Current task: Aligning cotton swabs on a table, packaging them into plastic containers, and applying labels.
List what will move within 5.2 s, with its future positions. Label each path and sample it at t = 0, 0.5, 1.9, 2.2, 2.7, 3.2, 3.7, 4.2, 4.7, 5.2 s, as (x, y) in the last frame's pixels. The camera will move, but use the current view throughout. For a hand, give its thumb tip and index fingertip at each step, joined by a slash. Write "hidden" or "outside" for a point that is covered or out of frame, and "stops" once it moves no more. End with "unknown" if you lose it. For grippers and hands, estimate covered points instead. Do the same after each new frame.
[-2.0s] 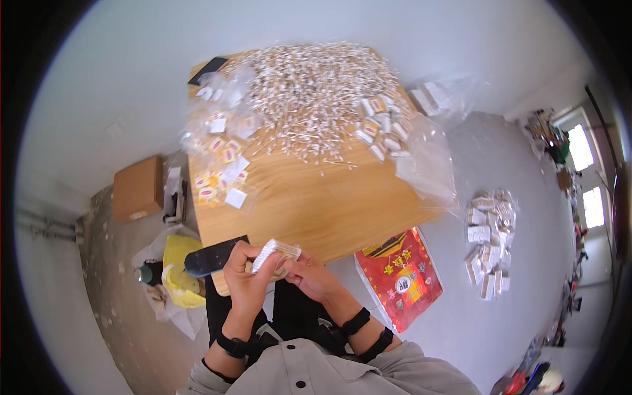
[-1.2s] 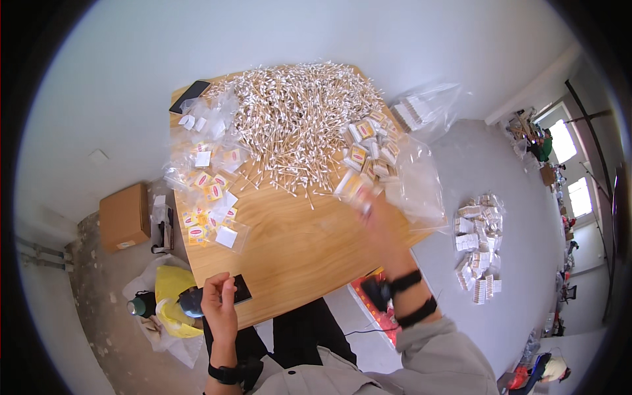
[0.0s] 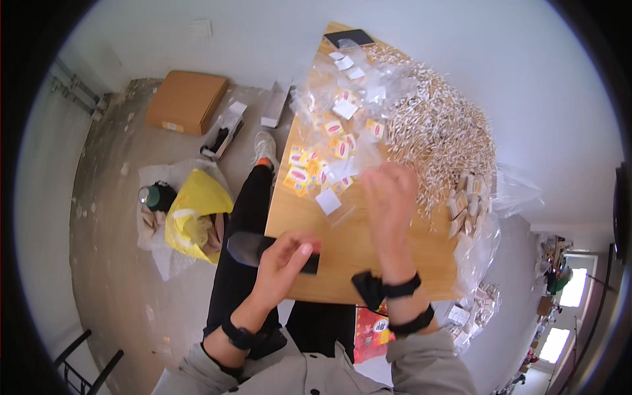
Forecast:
small clear plastic bag: (361, 162) (329, 263) (327, 271) (321, 264) (309, 285) (248, 267) (227, 247) (273, 251) (265, 248) (265, 248)
left hand: (312, 246)/(314, 237) (311, 259)/(312, 251) (311, 271)/(307, 267) (315, 275)/(309, 272) (311, 303)/(319, 258) (258, 280)/(255, 243) (235, 260)/(237, 224) (267, 268)/(282, 232) (326, 272)/(340, 236) (348, 239)/(350, 202)
right hand: (364, 184)/(369, 176) (346, 256)/(350, 246) (320, 263)/(319, 263) (321, 256)/(322, 251) (313, 268)/(309, 266) (312, 266)/(314, 254) (320, 261)/(319, 253) (319, 258)/(316, 252) (427, 220)/(446, 221) (417, 183)/(434, 176)

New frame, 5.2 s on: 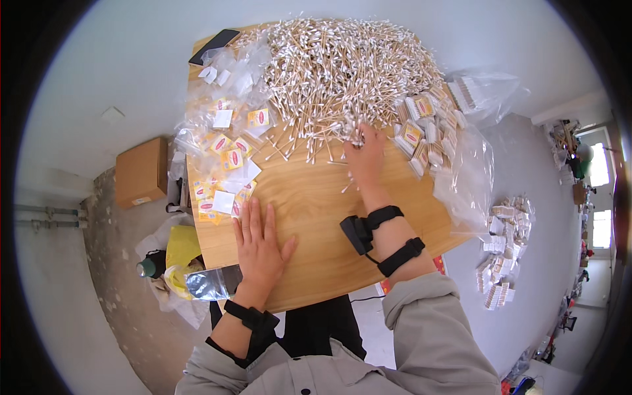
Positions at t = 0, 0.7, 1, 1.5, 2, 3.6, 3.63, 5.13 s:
row of cotton swabs: hidden (337, 143) (327, 147) (314, 173) (312, 180) (298, 223) (297, 223) (304, 238)
left hand: (292, 239)/(271, 205) (290, 236)/(271, 207) (289, 235)/(270, 206) (292, 239)/(271, 209) (300, 215)/(279, 181) (320, 269)/(298, 235) (321, 269)/(298, 235) (315, 268)/(292, 229)
right hand: (346, 143)/(363, 125) (343, 130)/(340, 127) (337, 120)/(331, 116) (359, 140)/(365, 125) (328, 206)/(334, 196) (303, 208)/(301, 201) (304, 209)/(302, 203) (331, 225)/(334, 221)

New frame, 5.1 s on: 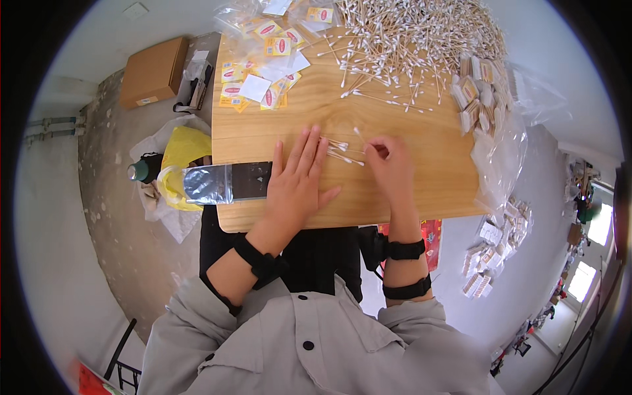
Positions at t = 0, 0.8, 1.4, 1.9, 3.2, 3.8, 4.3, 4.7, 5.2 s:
row of cotton swabs: (334, 151) (337, 147) (340, 146) (332, 151) (325, 154) (333, 160) (330, 159) (330, 157) (326, 162)
single cotton swab: hidden hidden hidden hidden (326, 168) (334, 175) (336, 182) (397, 261) hidden
left hand: (336, 189)/(323, 138) (346, 192)/(335, 133) (348, 188)/(335, 130) unknown
right hand: (365, 147)/(368, 143) (351, 136)/(352, 133) (353, 134)/(351, 129) (345, 135)/(339, 128) (356, 164)/(362, 150) (342, 180)/(347, 172) (350, 188)/(355, 184) (401, 261)/(398, 258) (423, 238)/(423, 233)

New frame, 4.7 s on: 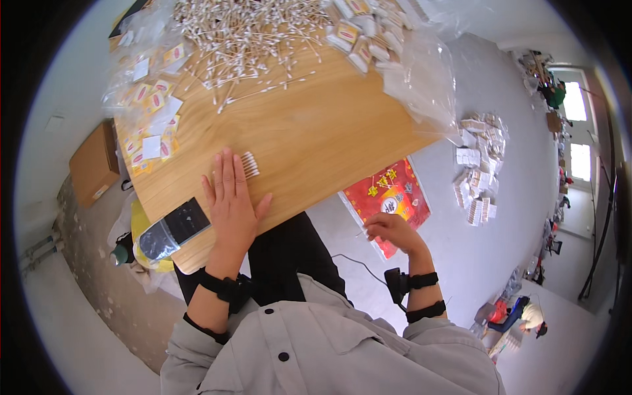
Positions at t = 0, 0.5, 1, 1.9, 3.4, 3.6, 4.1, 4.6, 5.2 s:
row of cotton swabs: (242, 168) (240, 174) (248, 183) (248, 180) (247, 176) (248, 177) (252, 178) (247, 178) (240, 177)
single cotton swab: hidden hidden hidden hidden (242, 140) (239, 144) (241, 152) (239, 148) (235, 158)
left hand: (266, 194)/(236, 155) (267, 200)/(241, 160) (274, 205)/(253, 169) (274, 208)/(252, 170) (277, 205)/(251, 169) (274, 203)/(234, 165) (270, 206)/(238, 165) (256, 194)/(205, 158) (259, 207)/(204, 161)
right hand: (370, 228)/(367, 227) (380, 196)/(379, 192) (264, 103)/(261, 91) (228, 108)/(245, 93) (255, 146)/(246, 138) (254, 141)/(245, 132) (259, 151)/(256, 143) (274, 142)/(274, 126) (261, 139)/(259, 126)

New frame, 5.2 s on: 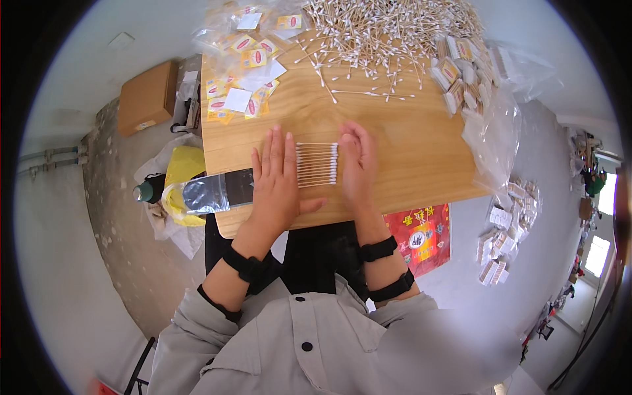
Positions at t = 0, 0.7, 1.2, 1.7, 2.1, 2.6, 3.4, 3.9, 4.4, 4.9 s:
small clear plastic bag: (205, 195) (205, 195) (205, 195) (205, 195) (205, 195) (205, 195) (199, 185) (193, 195) (201, 183) (206, 180)
row of cotton swabs: (317, 164) (322, 166) (299, 168) (271, 175) (267, 172) (270, 177) (260, 175) (258, 176) (258, 175) (249, 178)
single cotton swab: (354, 93) (340, 111) hidden hidden hidden hidden hidden hidden hidden hidden
left hand: (321, 198)/(288, 134) (339, 200)/(313, 146) (313, 197)/(288, 149) (290, 201)/(257, 157) (256, 193)/(227, 153) (291, 212)/(257, 163) (232, 190)/(223, 186) (244, 189)/(229, 161) (234, 195)/(222, 189) (224, 191)/(218, 191)
right hand: (351, 136)/(350, 123) (344, 130)/(346, 123) (327, 145)/(313, 130) (286, 144)/(286, 122) (284, 148)/(278, 126) (285, 148)/(281, 125) (273, 146)/(273, 126) (270, 148)/(268, 127) (273, 149)/(270, 126) (261, 153)/(259, 132)

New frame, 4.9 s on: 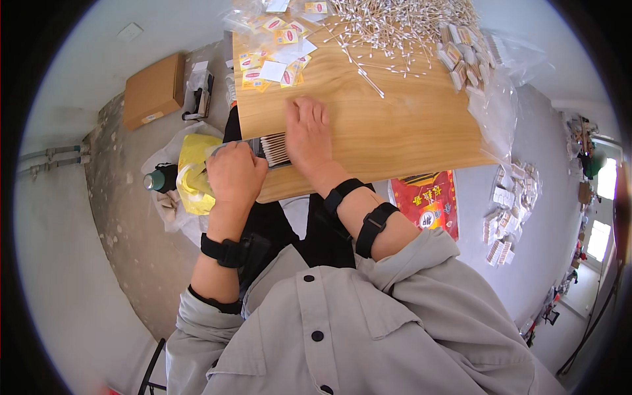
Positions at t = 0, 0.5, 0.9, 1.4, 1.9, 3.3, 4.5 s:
small clear plastic bag: (235, 151) (236, 154) (240, 160) (241, 160) (247, 159) stops
row of cotton swabs: (278, 149) (259, 153) (260, 153) (262, 156) stops
left hand: (255, 160)/(248, 161) (252, 157)/(241, 156) (230, 148)/(230, 149) (228, 153)/(230, 156) (236, 146)/(243, 152) (204, 164)/(214, 164) (252, 96)/(245, 94)
right hand: (291, 122)/(289, 103) (271, 124)/(271, 105) (272, 123)/(271, 103) (295, 124)/(295, 109) (283, 129)/(286, 113) (298, 61)/(303, 42) (275, 101)/(253, 89)

